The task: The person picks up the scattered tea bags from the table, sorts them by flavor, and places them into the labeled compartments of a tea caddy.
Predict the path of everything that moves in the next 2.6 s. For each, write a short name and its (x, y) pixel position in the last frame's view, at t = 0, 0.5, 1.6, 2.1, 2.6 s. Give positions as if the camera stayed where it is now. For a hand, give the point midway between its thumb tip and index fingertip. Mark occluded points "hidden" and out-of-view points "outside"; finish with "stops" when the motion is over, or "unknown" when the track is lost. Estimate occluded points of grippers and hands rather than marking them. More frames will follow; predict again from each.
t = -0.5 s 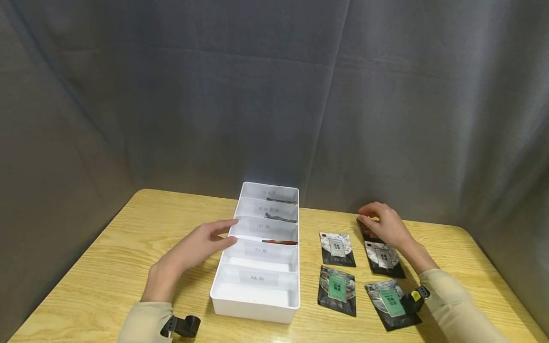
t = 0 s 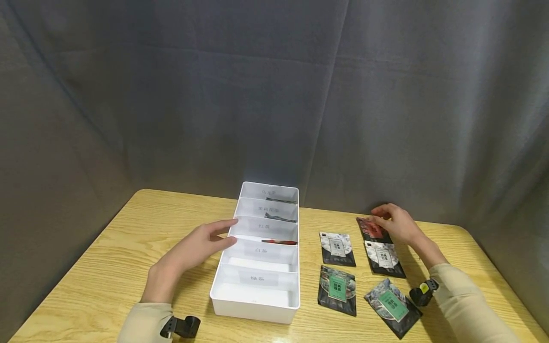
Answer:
red and black tea bag: (373, 230) (374, 230) (374, 229) (374, 228) (368, 212)
right hand: (367, 213) (369, 217) (377, 220) (378, 220) (379, 206)

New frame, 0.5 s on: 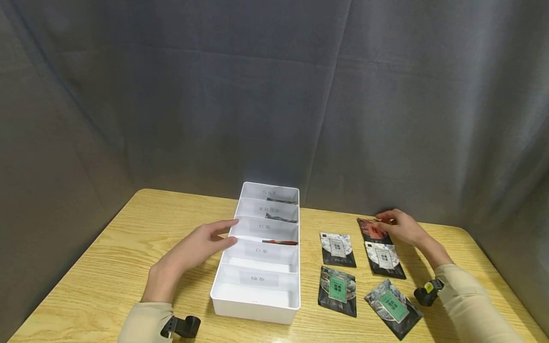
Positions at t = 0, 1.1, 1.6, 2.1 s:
red and black tea bag: (374, 231) (374, 230) (374, 229) (368, 213)
right hand: (370, 218) (377, 221) (378, 221) (379, 206)

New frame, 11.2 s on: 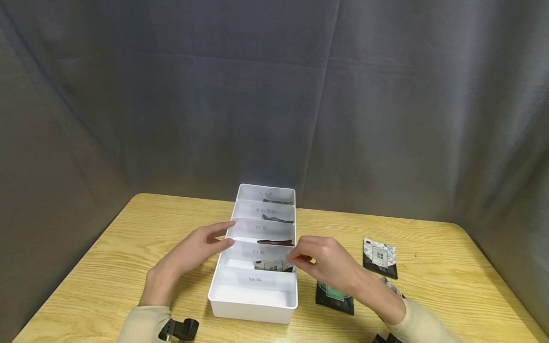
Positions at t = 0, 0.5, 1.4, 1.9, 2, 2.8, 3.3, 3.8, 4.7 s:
white and black tea bag: (379, 257) (379, 257) (379, 257) (379, 257) (379, 257) (380, 258) (377, 259) (379, 253) (375, 237)
right hand: (291, 257) (290, 270) (325, 246) (352, 236) (359, 235) (384, 242) (386, 248) (388, 247) (389, 226)

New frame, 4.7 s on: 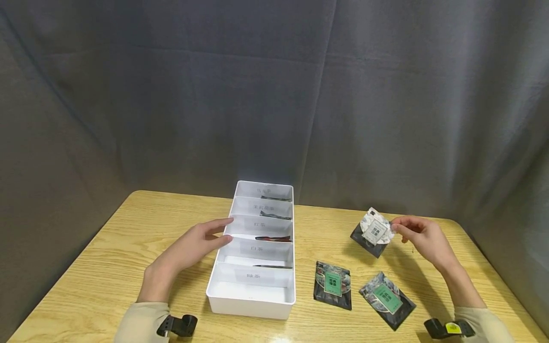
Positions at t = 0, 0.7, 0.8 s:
white and black tea bag: (373, 232) (338, 225) (332, 226)
right hand: (387, 223) (355, 215) (349, 215)

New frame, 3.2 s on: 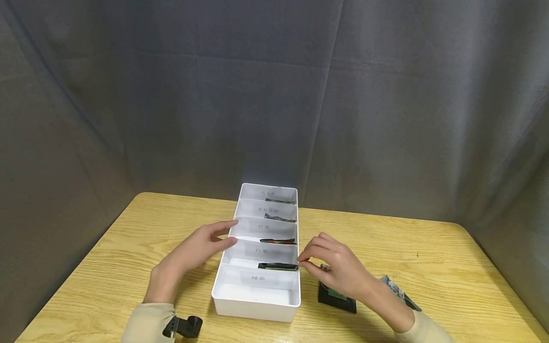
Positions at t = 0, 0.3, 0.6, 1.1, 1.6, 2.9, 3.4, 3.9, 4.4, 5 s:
green and black tea bag: (336, 296) (336, 296) (336, 296) (336, 296) (336, 296) (337, 285) (336, 276) (328, 252) (324, 251) (307, 266)
right hand: (299, 258) (309, 256) (322, 254) (332, 257) (341, 264) (347, 271) (345, 262) (343, 253) (341, 248) (324, 256)

